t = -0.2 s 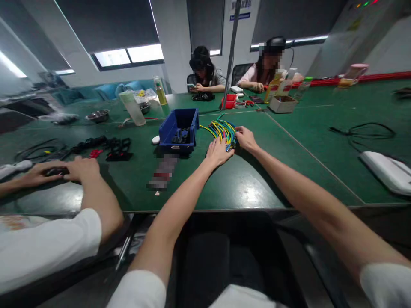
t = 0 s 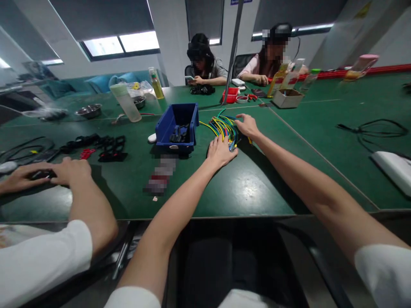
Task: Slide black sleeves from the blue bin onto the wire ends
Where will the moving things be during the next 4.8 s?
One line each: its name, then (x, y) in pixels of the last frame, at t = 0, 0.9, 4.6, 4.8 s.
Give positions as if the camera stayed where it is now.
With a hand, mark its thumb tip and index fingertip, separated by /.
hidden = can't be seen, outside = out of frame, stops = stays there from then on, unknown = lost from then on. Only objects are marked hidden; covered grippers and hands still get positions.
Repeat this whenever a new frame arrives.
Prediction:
bunch of colored wires: (223, 127) (225, 128) (231, 129) (231, 128)
right hand: (236, 121)/(236, 117) (209, 121)/(206, 118) (388, 187)/outside (276, 114)/(289, 123)

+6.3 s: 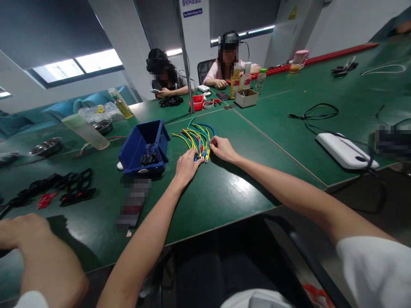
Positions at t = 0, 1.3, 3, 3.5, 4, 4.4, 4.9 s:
white earbud case: (120, 165) (120, 165) hidden (91, 189) (251, 262) (258, 245) (265, 243)
right hand: (212, 145)/(210, 145) (223, 133)/(227, 139) (221, 134)/(223, 140) (225, 132)/(228, 140) (260, 271)/(257, 255) (268, 252)/(261, 235) (269, 245)/(266, 233)

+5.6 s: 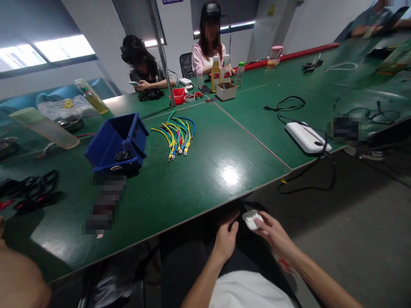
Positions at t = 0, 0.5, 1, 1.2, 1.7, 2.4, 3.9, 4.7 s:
white earbud case: (252, 220) (277, 175) (298, 136) (305, 122) (309, 123) stops
yellow wire with metal terminals: hidden hidden hidden hidden hidden hidden (179, 124) (192, 121)
left hand: (236, 222)/(239, 214) (242, 234)/(248, 231) (241, 244)/(244, 237) (240, 248)/(244, 240) (147, 169)/(151, 166) (176, 146)/(174, 146) (168, 144)/(172, 143) (161, 147)/(165, 142)

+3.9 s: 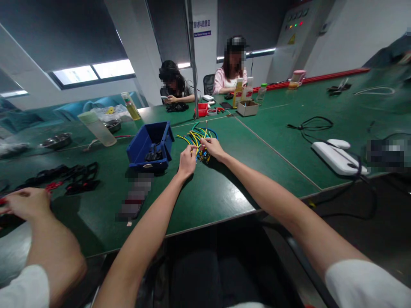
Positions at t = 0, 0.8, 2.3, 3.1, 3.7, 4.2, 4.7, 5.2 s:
yellow wire with metal terminals: (205, 133) (217, 132) (217, 131) (217, 130) (216, 131) (219, 132) (225, 130) (224, 127)
left hand: (195, 149)/(198, 149) (189, 151)/(192, 147) (161, 155)/(161, 150) (158, 145)/(156, 144) (155, 141)/(155, 143) (155, 143)/(157, 143) (153, 143)/(154, 143) (155, 140)/(157, 139)
right hand: (201, 139)/(201, 146) (209, 137)/(210, 140) (210, 137)/(211, 139) (213, 135)/(211, 138) (206, 141)/(211, 134) (210, 138)/(212, 140) (210, 140)/(216, 135) (212, 138)/(215, 135)

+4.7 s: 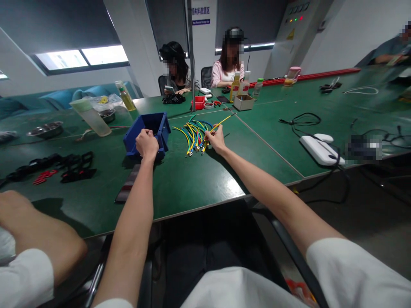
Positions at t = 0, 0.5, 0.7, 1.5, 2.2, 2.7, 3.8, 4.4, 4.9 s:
black sleeve: hidden hidden (152, 130) hidden hidden hidden hidden hidden (193, 140)
left hand: (150, 132)/(151, 133) (152, 129)/(154, 129) (154, 128)/(154, 127) (177, 132)/(176, 131) (192, 138)/(192, 138) (192, 139)/(192, 139) (196, 141)/(195, 140) stops
right hand: (206, 132)/(212, 127) (208, 130)/(211, 127) (207, 130)/(211, 129) (207, 132)/(211, 131) (205, 131)/(210, 131) (203, 132)/(209, 132) (206, 127)/(210, 131) (200, 133)/(206, 132) (201, 135)/(204, 134)

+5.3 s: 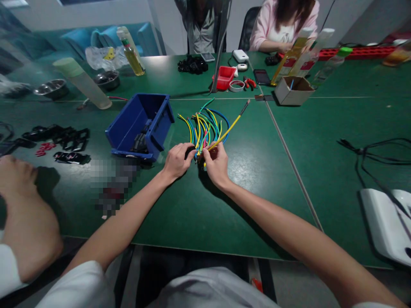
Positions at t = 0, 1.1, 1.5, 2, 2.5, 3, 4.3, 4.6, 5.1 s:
yellow wire with metal terminals: (229, 131) (223, 140) (229, 137) (223, 137) (229, 137) (229, 138) (226, 139) (226, 140) (229, 141)

